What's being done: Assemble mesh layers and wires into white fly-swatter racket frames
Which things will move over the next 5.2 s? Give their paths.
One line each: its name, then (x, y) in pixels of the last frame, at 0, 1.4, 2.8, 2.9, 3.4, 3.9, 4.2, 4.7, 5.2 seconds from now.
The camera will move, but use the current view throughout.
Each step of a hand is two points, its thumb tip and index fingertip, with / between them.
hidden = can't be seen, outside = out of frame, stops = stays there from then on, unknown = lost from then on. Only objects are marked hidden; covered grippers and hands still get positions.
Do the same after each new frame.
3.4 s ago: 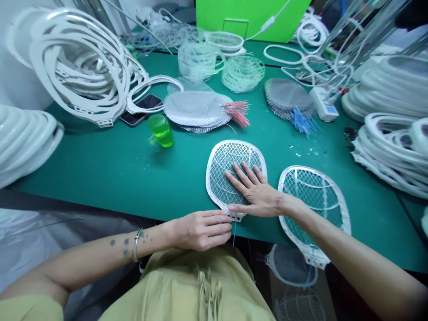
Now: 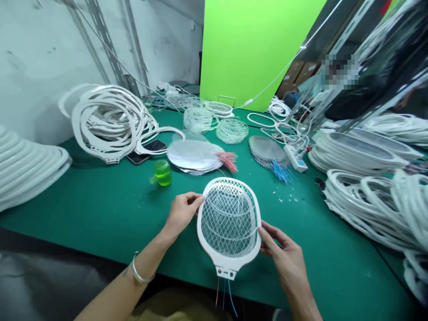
green glue bottle: (163, 173) (163, 173) (163, 173) (163, 173) (208, 230) (221, 250) (223, 256) (197, 224) (197, 210)
left hand: (207, 197)/(206, 199) (204, 203)/(201, 208) (211, 236)/(209, 194) (200, 211)/(195, 178) (213, 239)/(215, 205) (225, 263)/(231, 231) (225, 270)/(235, 238) (211, 246)/(209, 213) (204, 223)/(203, 194)
right hand: (259, 228)/(259, 223) (254, 231)/(257, 230) (229, 257)/(239, 217) stops

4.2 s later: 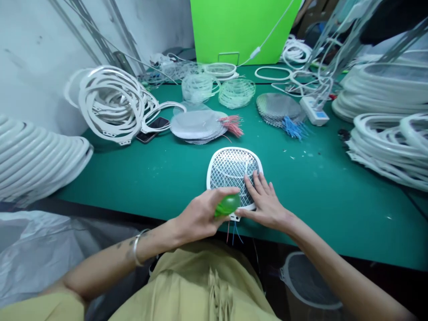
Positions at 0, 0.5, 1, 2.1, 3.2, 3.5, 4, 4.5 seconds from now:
green glue bottle: (227, 204) (203, 181) (202, 170) (233, 132) (256, 133) (254, 163) (271, 175) (251, 195)
left hand: (230, 214)/(235, 186) (216, 197)/(210, 168) (210, 181)/(205, 156) (241, 145)/(240, 120) (267, 147)/(258, 121) (261, 179)/(261, 150) (274, 197)/(283, 169) (253, 217)/(265, 190)
right hand: (235, 209)/(245, 175) (235, 210)/(245, 176) (236, 209)/(245, 177) (236, 210)/(246, 177) (247, 199)/(247, 175) (262, 174)/(251, 163) stops

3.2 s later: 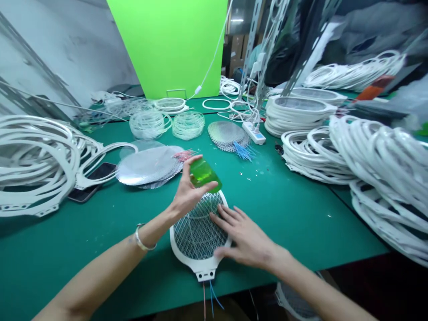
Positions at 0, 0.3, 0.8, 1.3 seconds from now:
green glue bottle: (205, 175) (208, 210) (226, 218) (211, 252)
left hand: (219, 186)/(205, 159) (220, 224)/(213, 191) (238, 240)/(237, 208) (222, 277)/(224, 242)
right hand: (214, 245)/(212, 211) (225, 207)/(213, 196) stops

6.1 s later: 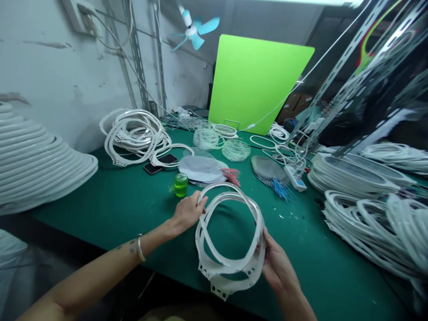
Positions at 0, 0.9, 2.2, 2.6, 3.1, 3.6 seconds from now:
white oval racket frame: (227, 229) (108, 156) (126, 175) stops
white oval racket frame: (231, 234) (238, 236) (206, 224) (204, 215) stops
white oval racket frame: (233, 247) (251, 253) (264, 253) (253, 236) stops
left hand: (210, 198)/(205, 204) (137, 139)/(127, 133) (173, 243)/(188, 239) (205, 246)/(214, 227) (227, 259)/(235, 228) (234, 252)/(238, 229)
right hand: (260, 225)/(257, 228) (267, 224)/(268, 225) (282, 231)/(283, 228) (262, 259)/(288, 244) (237, 255)/(270, 243) (278, 177)/(281, 178)

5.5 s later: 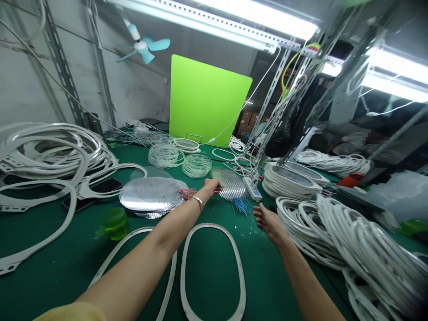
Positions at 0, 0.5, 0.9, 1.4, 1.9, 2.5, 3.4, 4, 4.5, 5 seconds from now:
right hand: (258, 204)/(255, 208) (261, 202)/(257, 204) (247, 186)/(240, 189) (245, 187)/(239, 189) (253, 185)/(248, 185) (241, 189)/(238, 189) (237, 192)/(239, 191) (237, 189)/(238, 189) (239, 188)/(238, 188) (241, 190)/(240, 191)

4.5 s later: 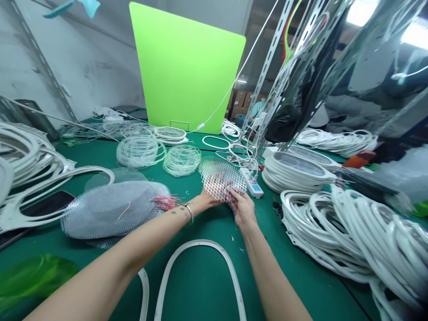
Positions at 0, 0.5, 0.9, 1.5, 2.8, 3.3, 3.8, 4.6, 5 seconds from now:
oval metal mesh with blue wire: (223, 180) (224, 182) (226, 171) (222, 252) outside outside stops
left hand: (229, 197)/(233, 185) (230, 195)/(231, 186) (231, 190)/(229, 176) (204, 261)/(200, 236) outside outside/(206, 290) outside/(200, 286) outside outside
right hand: (234, 187)/(233, 187) (237, 190)/(236, 190) (242, 192)/(248, 190) (253, 275)/(235, 243) outside outside outside outside outside/(186, 320)

